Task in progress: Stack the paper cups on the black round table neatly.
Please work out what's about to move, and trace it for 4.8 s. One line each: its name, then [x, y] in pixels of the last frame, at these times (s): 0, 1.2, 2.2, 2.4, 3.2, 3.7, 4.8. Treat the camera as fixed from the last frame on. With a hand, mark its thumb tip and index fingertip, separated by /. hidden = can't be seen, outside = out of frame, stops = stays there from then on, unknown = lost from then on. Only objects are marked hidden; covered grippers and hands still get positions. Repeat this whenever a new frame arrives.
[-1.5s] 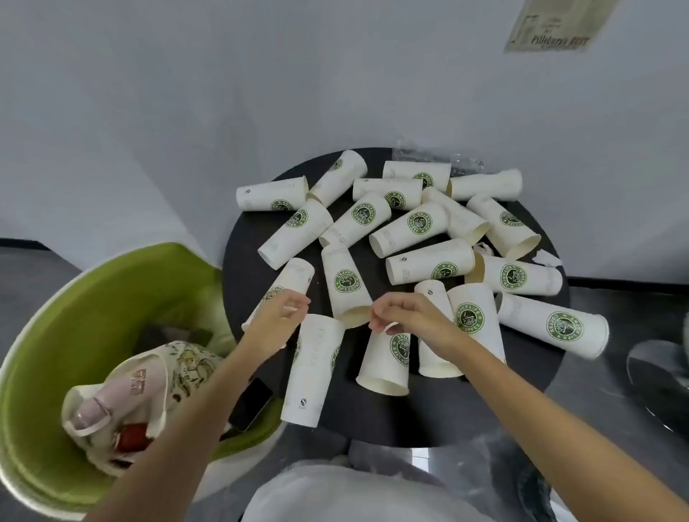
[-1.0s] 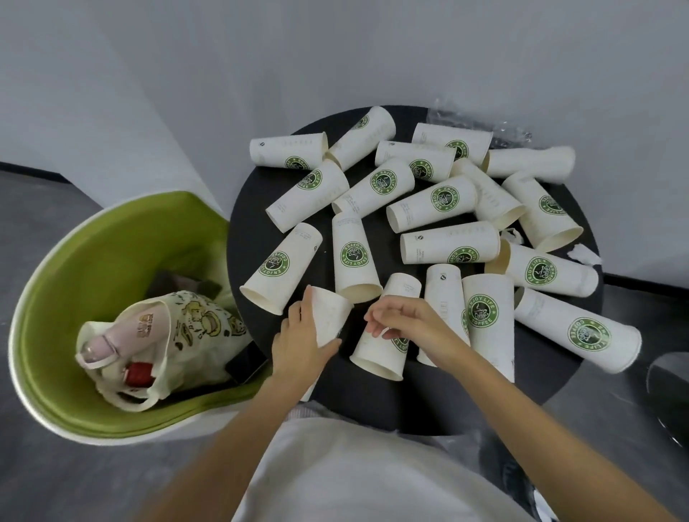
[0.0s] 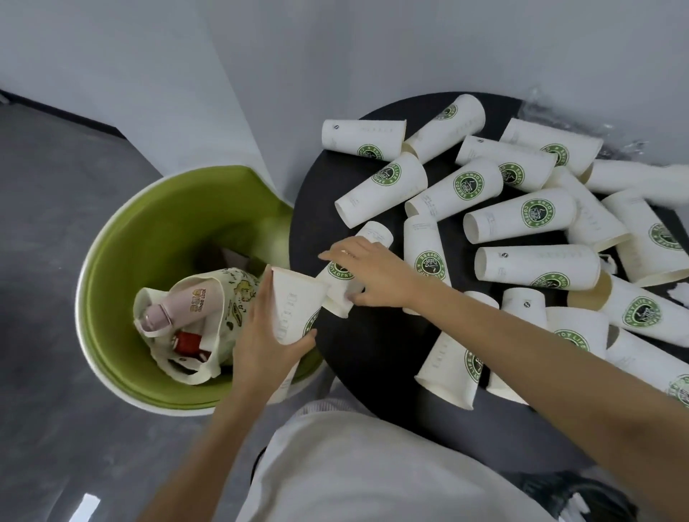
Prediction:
white paper cup with green logo: [291, 323] [259, 329] [315, 307] [334, 307] [369, 307] [362, 308] [346, 310]
white paper cup with green logo: [350, 269] [356, 259] [380, 237] [379, 254] [398, 251] hidden hidden
left hand: [314, 329]/[265, 267] [282, 337]/[234, 276] [335, 327]/[310, 245] [356, 328]/[336, 241] [391, 322]/[372, 235] [381, 322]/[355, 240] [360, 324]/[340, 245]
right hand: [352, 294]/[322, 253] [348, 304]/[308, 279] [404, 212]/[421, 195] [384, 242]/[399, 222] [408, 264]/[396, 243] [448, 287]/[448, 267] [429, 299]/[443, 276]

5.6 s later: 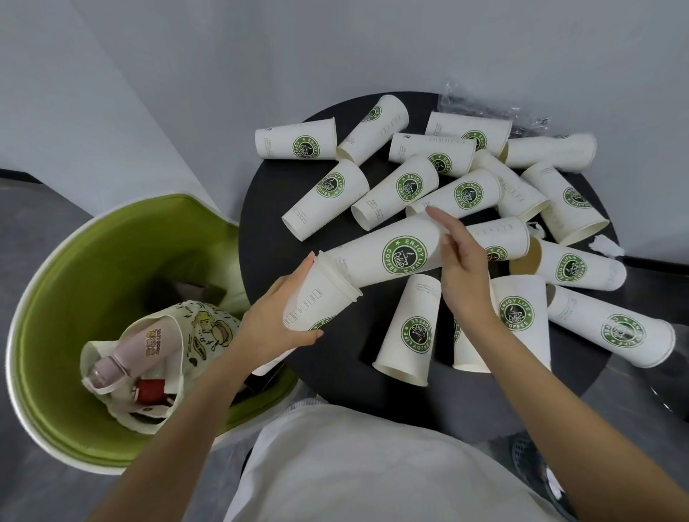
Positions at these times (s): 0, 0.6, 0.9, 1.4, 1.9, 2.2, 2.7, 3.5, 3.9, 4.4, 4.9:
white paper cup with green logo: [308, 310] [325, 315] [329, 314] [322, 320] [322, 322] [320, 323] [301, 320] [287, 314] [302, 315] [315, 321] [333, 320]
white paper cup with green logo: [388, 254] [369, 267] [366, 263] hidden hidden hidden hidden hidden hidden hidden hidden
white paper cup with green logo: [410, 330] [410, 330] [410, 330] [410, 330] [409, 323] [407, 322] [390, 302] [379, 285] [388, 242] [364, 267] [374, 256]
left hand: [322, 331]/[310, 252] [344, 341]/[330, 253] [354, 332]/[334, 250] [347, 335]/[326, 255] [342, 334]/[317, 258] [341, 334]/[314, 258] [323, 327]/[291, 256] [307, 327]/[274, 254] [313, 342]/[297, 262] [331, 344]/[314, 259] [361, 334]/[329, 245]
right hand: [442, 239]/[428, 211] [389, 254]/[378, 231] [375, 270]/[361, 248] [381, 286]/[370, 259] [401, 392]/[368, 338] [431, 384]/[369, 352] [400, 361]/[341, 339] [374, 304]/[375, 245] [402, 224]/[435, 185] [374, 251]/[389, 233] [387, 257]/[378, 230]

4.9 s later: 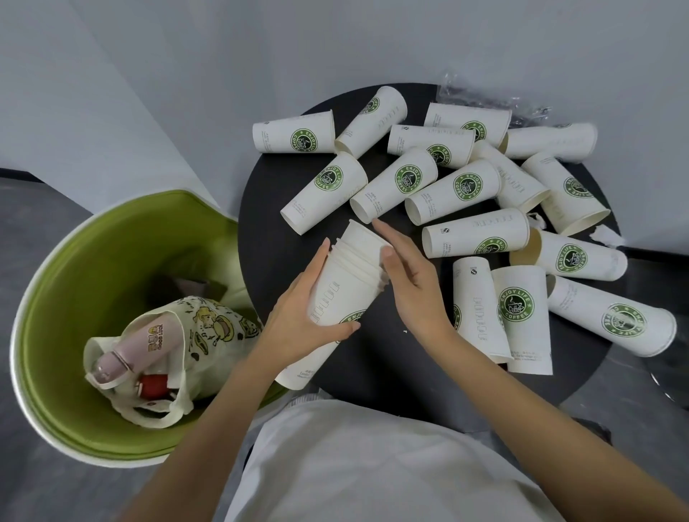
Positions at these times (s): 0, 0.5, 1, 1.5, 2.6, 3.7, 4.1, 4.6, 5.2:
white paper cup with green logo: [332, 312] [344, 310] [371, 313] [394, 323] [371, 310] [395, 327] [398, 321] [403, 316] [409, 313]
white paper cup with green logo: [479, 308] [479, 308] [479, 308] [479, 308] [501, 286] [456, 276] [455, 272] hidden hidden
left hand: [360, 325]/[327, 237] [372, 317]/[347, 238] [392, 329]/[380, 247] [413, 341]/[413, 260] [385, 332]/[388, 251] [421, 347]/[419, 259] [423, 338]/[425, 253] [426, 330]/[420, 249] [431, 327]/[420, 250]
right hand: [385, 248]/[376, 221] [388, 259]/[376, 235] [463, 287]/[455, 270] [508, 369]/[518, 355] [553, 324]/[558, 291] [465, 284]/[460, 254] [452, 290]/[446, 260] [519, 268]/[505, 252] [496, 268]/[482, 267]

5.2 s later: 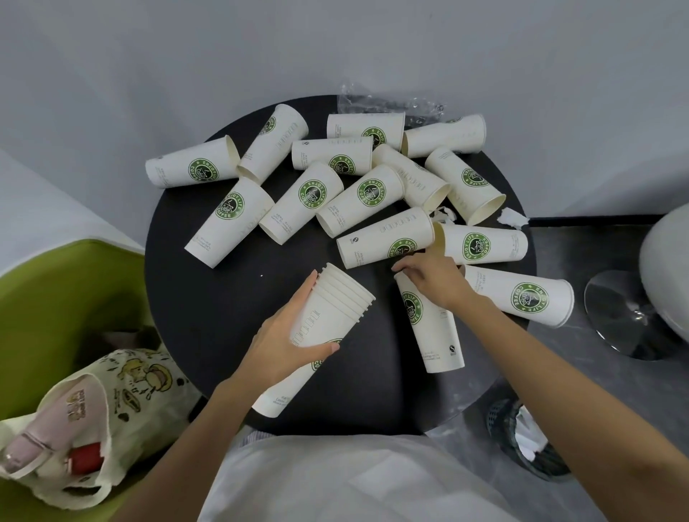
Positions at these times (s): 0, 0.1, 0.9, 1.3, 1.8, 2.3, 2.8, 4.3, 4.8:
white paper cup with green logo: [313, 336] [313, 336] [258, 352] [252, 355] [260, 350] [277, 349] [291, 335] [251, 342] [250, 346]
white paper cup with green logo: [431, 321] [431, 321] [329, 276] [259, 291] [236, 295] [272, 287] hidden hidden hidden
white paper cup with green logo: [385, 238] [385, 238] [385, 238] [385, 238] [385, 238] [385, 238] [385, 238] [358, 240] [332, 263]
left hand: [339, 345]/[315, 269] [336, 345]/[312, 269] [280, 367]/[266, 288] [276, 370]/[263, 288] [286, 359]/[273, 280] [303, 351]/[291, 279] [318, 343]/[305, 268] [279, 348]/[258, 276] [279, 354]/[266, 278]
right hand: [406, 270]/[394, 270] [404, 269]/[392, 271] [428, 227]/[409, 205] [379, 252]/[361, 228] [329, 278]/[313, 256] [328, 289]/[316, 268] [377, 257]/[368, 242] [405, 234]/[396, 213] [364, 247]/[342, 231]

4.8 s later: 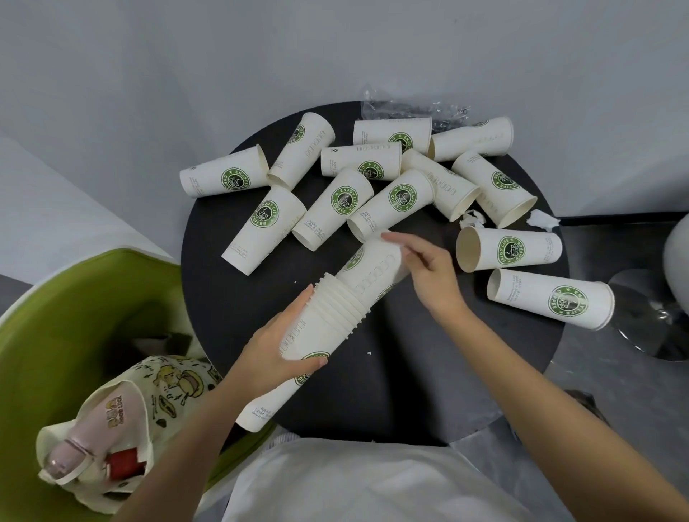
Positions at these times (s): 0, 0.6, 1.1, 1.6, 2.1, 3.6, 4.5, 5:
white paper cup with green logo: [299, 352] [307, 353] [321, 338] [323, 314] [323, 299] [302, 326] [311, 329] [313, 323]
white paper cup with green logo: [374, 269] [361, 278] [367, 265] hidden hidden hidden hidden hidden
white paper cup with green logo: [392, 205] [392, 205] [392, 205] [392, 205] [391, 206] [373, 243] [350, 260] [354, 259]
left hand: [327, 360]/[312, 285] [336, 358]/[319, 282] [351, 344]/[330, 266] [347, 318]/[330, 247] [345, 302]/[323, 239] [328, 331]/[310, 259] [338, 331]/[320, 261] [340, 325]/[322, 255]
right hand: [406, 253]/[384, 237] [365, 279]/[350, 259] [369, 270]/[355, 255] [429, 207]/[414, 199] [435, 181]/[425, 169] [405, 223]/[388, 208] [357, 258]/[342, 241] [364, 247]/[353, 234]

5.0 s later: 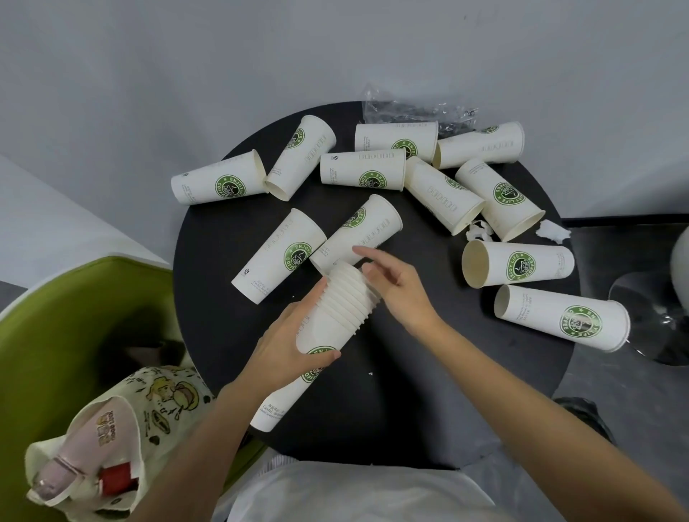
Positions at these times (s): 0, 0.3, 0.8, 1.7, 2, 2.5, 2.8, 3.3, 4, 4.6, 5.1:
white paper cup with green logo: [312, 351] [311, 347] [310, 339] [300, 359] [301, 365] [305, 371] [302, 372] [301, 366] [282, 363] [275, 364] [276, 371]
white paper cup with green logo: [357, 234] [357, 234] [358, 222] [393, 236] [379, 261] [353, 292] [346, 295] [334, 289] hidden hidden hidden
white paper cup with green logo: [279, 255] [279, 255] [279, 255] [279, 255] [279, 255] [279, 255] [279, 255] [279, 255] [279, 255] [272, 250] [305, 234]
left hand: [341, 353]/[322, 276] [337, 348]/[318, 275] [335, 340]/[315, 269] [327, 364]/[306, 289] [330, 370]/[310, 292] [334, 374]/[315, 296] [333, 374]/[314, 296] [336, 368]/[309, 285] [317, 344]/[292, 273] [310, 342]/[282, 275] [310, 349]/[283, 279]
right hand: [367, 267]/[355, 252] [399, 226]/[389, 215] [390, 211]/[380, 198] [438, 214]/[424, 198] [411, 241]/[398, 222] [370, 281]/[352, 264] [360, 287]/[344, 269] [351, 283]/[337, 268] [341, 236]/[332, 221] [321, 238]/[309, 220] [361, 226]/[348, 203]

